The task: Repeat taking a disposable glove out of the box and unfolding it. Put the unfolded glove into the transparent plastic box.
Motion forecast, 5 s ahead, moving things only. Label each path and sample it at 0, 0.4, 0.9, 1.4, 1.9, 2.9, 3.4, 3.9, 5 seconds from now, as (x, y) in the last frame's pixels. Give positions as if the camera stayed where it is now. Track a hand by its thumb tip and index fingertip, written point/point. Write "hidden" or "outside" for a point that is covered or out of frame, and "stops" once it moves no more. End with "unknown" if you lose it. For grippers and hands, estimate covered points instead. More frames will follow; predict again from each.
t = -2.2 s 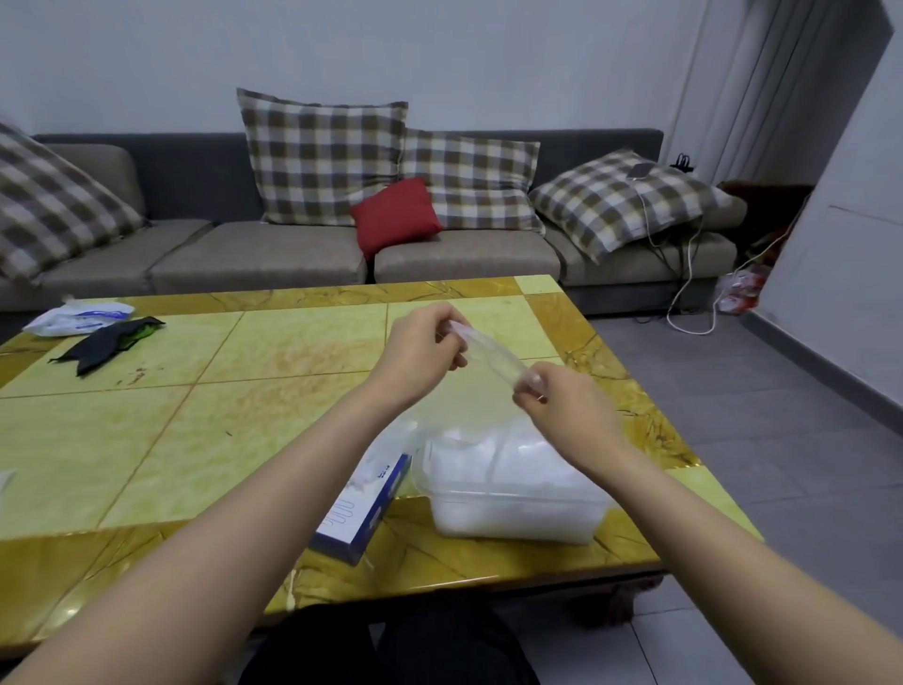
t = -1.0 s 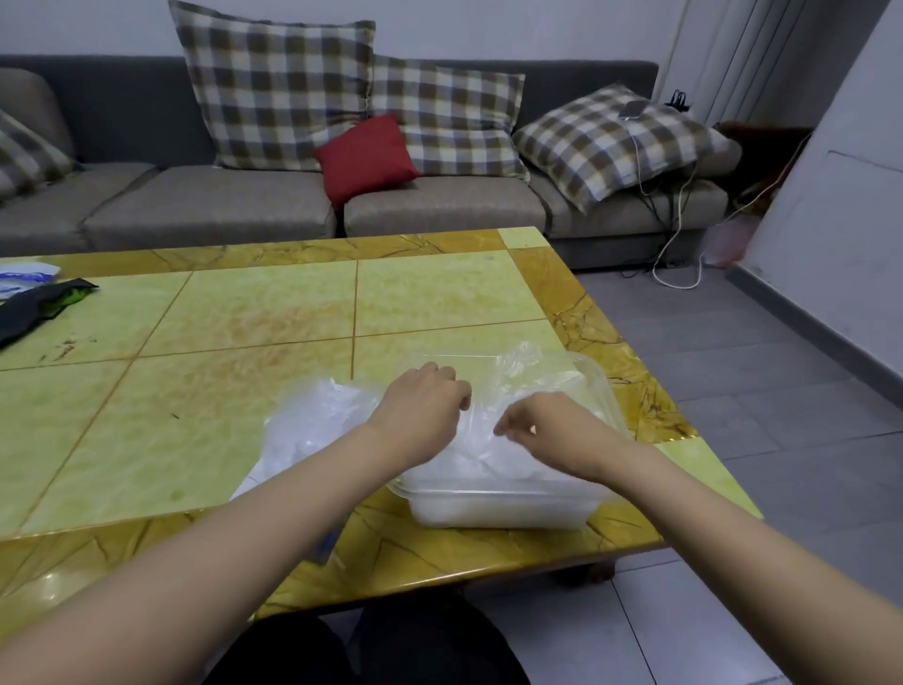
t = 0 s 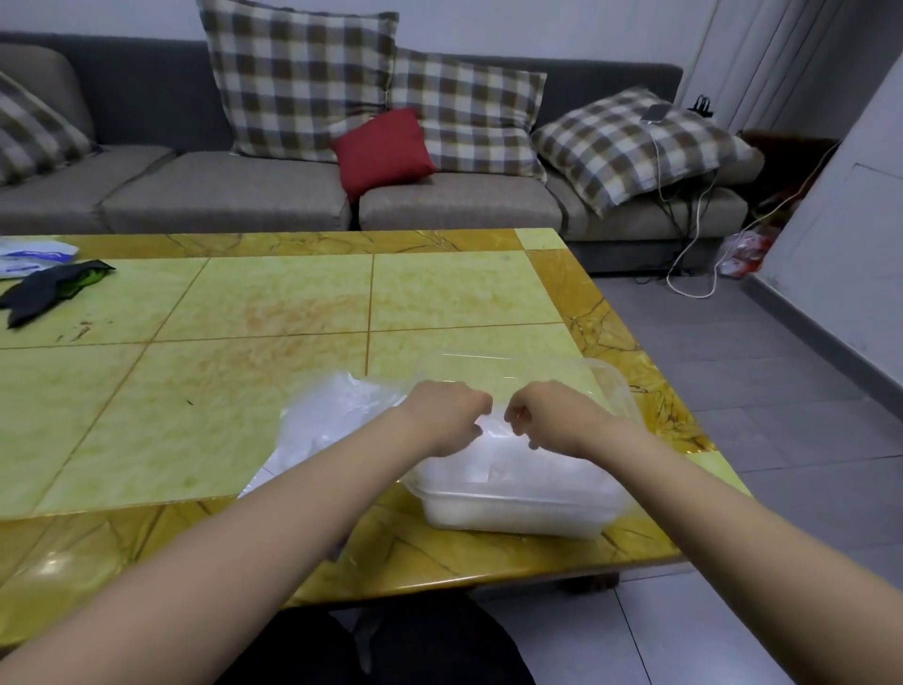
blue and white glove box: (299, 466) (333, 489) (330, 492) (342, 492) (320, 502) (340, 504) stops
clear disposable glove: hidden hidden (352, 431) (369, 419) (414, 382) (521, 345) (505, 396) (485, 417) (494, 414)
left hand: (480, 418)/(487, 398) (346, 438)/(352, 398) (342, 476)/(345, 426) (338, 488)/(346, 440) (378, 432)/(376, 381) (481, 271)/(487, 276) (434, 360)/(461, 373) (420, 363)/(457, 357) (432, 366)/(468, 367)
right hand: (516, 415)/(504, 412) (378, 414)/(357, 376) (376, 393)/(364, 399) (431, 339)/(413, 341) (482, 324)/(481, 333) (583, 296)/(569, 289) (527, 426)/(515, 415) (541, 419)/(496, 360) (501, 450)/(485, 434)

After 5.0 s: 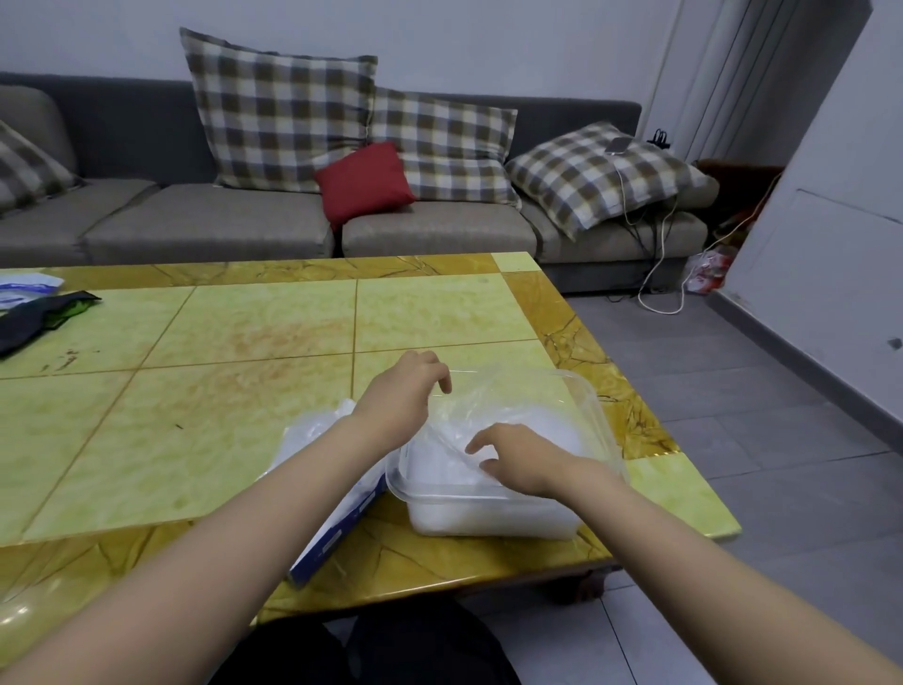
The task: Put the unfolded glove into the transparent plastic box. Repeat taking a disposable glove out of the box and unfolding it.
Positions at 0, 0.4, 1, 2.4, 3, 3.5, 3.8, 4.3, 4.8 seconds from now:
blue and white glove box: (332, 506) (332, 506) (332, 506) (332, 506) (309, 513) (294, 514) (313, 505) stops
clear disposable glove: (473, 424) (475, 437) (496, 449) (472, 442) hidden hidden hidden hidden hidden
clear disposable glove: hidden hidden hidden hidden hidden (329, 459) (353, 444) (399, 366) (455, 378)
left hand: (414, 380)/(448, 381) (449, 444)/(430, 450) (442, 464)/(467, 434) (459, 415)/(472, 395) (349, 469)/(346, 445) (312, 467)/(323, 459) (329, 488)/(324, 465) (367, 406)/(376, 355) (432, 348)/(441, 324)
right hand: (481, 457)/(465, 443) (487, 442)/(494, 407) (541, 439)/(533, 429) (487, 413)/(463, 401) (366, 466)/(344, 419) (369, 439)/(343, 428) (411, 394)/(385, 385) (435, 329)/(447, 338) (456, 350)/(482, 326)

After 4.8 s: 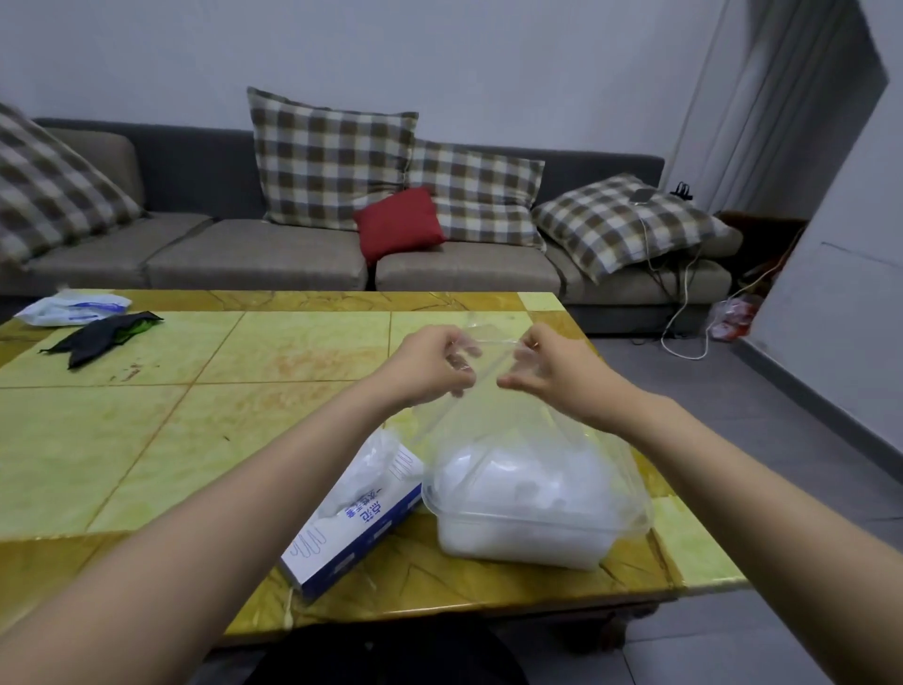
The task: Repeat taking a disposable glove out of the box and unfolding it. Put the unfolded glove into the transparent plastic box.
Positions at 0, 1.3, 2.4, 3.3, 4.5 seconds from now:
clear disposable glove: (490, 403) (518, 432) (520, 492) hidden hidden
left hand: (470, 375)/(479, 354) (481, 373)/(501, 367) (470, 508)/(503, 465) (366, 492)/(367, 463) (373, 509)/(361, 477)
right hand: (493, 377)/(516, 357) (494, 479)/(495, 461) (557, 515)/(539, 469) (384, 473)/(366, 443) (395, 420)/(400, 438)

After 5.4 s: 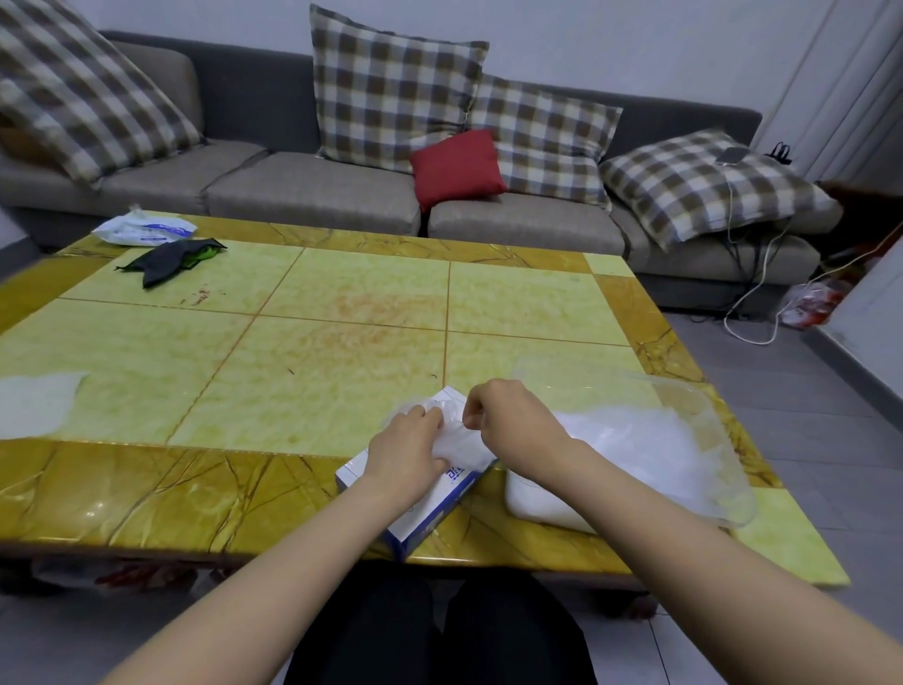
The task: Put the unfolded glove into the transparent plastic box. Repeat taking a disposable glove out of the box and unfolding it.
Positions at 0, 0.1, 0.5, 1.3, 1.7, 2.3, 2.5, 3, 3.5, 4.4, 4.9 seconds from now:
blue and white glove box: (427, 487) (428, 488) (431, 482) (439, 479) (442, 461) stops
clear disposable glove: (459, 431) (459, 431) (464, 424) (509, 365) (541, 388) (579, 386) (583, 382) (604, 376) (606, 403) (593, 459) (594, 462)
left hand: (449, 448)/(438, 421) (450, 448)/(437, 422) (474, 431)/(455, 409) (456, 449)/(454, 428) (530, 328)/(537, 286) (564, 345)/(570, 347) (578, 333)/(585, 338) (575, 332)/(583, 331) (547, 409)/(574, 423) (547, 472)/(568, 439) (553, 477)/(568, 442)
right hand: (490, 414)/(468, 420) (493, 413)/(471, 416) (490, 408)/(472, 411) (599, 321)/(581, 321) (630, 349)/(611, 347) (645, 374)/(648, 375) (648, 339)/(643, 298) (674, 338)/(661, 338) (675, 449)/(651, 462) (629, 490)/(602, 438) (633, 480)/(606, 433)

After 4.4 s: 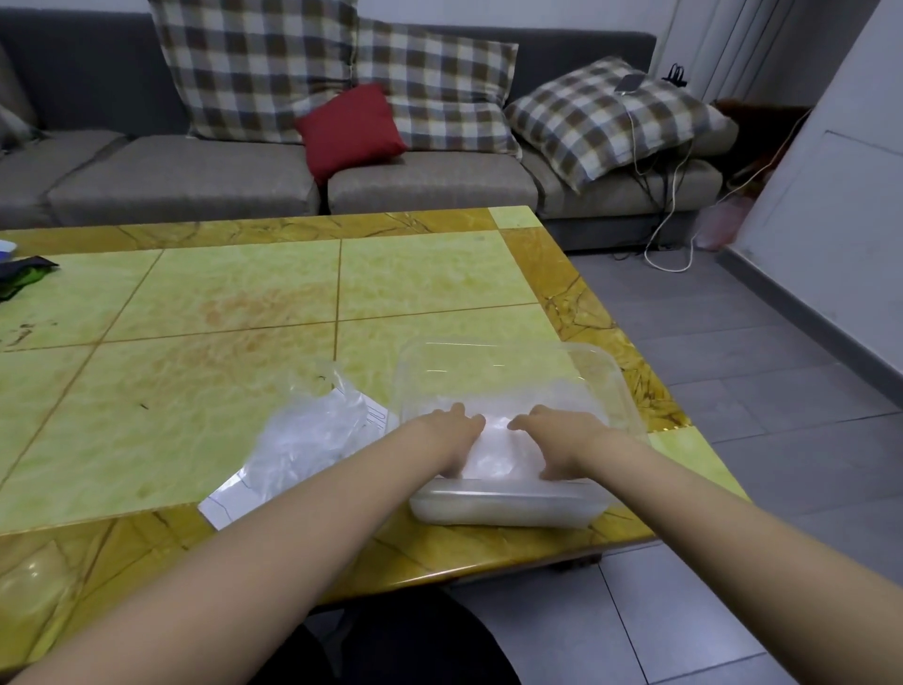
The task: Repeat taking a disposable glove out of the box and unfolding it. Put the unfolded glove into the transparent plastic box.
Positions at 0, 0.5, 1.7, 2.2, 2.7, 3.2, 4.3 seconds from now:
blue and white glove box: (293, 469) (293, 469) (255, 501) (255, 499) (272, 503) (292, 502) (290, 525)
clear disposable glove: hidden hidden hidden hidden (302, 435) (322, 452) (368, 394)
left hand: (449, 466)/(472, 422) (454, 471)/(472, 426) (249, 437)/(301, 399) (297, 452)/(297, 421) (294, 455)/(297, 425) (323, 483)/(309, 436) (326, 364)/(330, 385)
right hand: (534, 467)/(505, 415) (536, 457)/(509, 409) (330, 412)/(341, 412) (305, 475)/(313, 441) (336, 440)/(326, 440) (364, 406)/(352, 397) (441, 345)/(434, 308)

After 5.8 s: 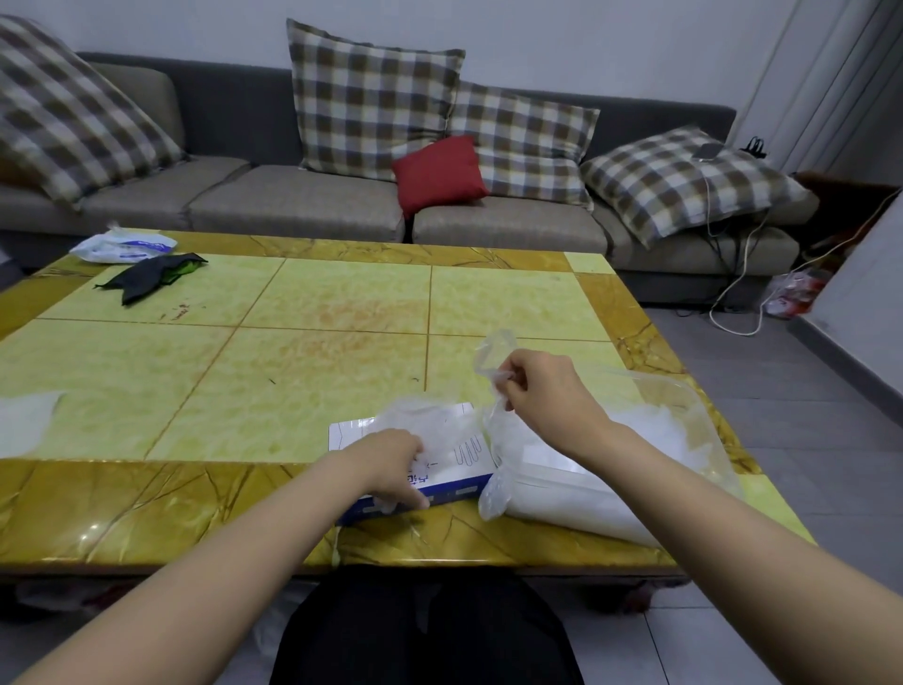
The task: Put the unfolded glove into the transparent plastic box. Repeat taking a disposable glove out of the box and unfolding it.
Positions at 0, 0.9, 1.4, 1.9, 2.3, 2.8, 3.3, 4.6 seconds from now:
clear disposable glove: (499, 417) (520, 404) (560, 376) (580, 389) (658, 355) (608, 399) (589, 446) hidden
left hand: (427, 498)/(416, 460) (494, 363)/(503, 369) (529, 316)/(525, 334) (557, 332)/(552, 345) (600, 290)/(611, 283) (519, 385)/(548, 399) (558, 460)/(577, 416) (426, 448)/(426, 407)
right hand: (509, 373)/(507, 389) (548, 385)/(527, 371) (627, 362)/(605, 328) (614, 343)/(603, 345) (745, 316)/(697, 296) (567, 458)/(561, 444) (612, 468)/(593, 413) (466, 422)/(445, 403)

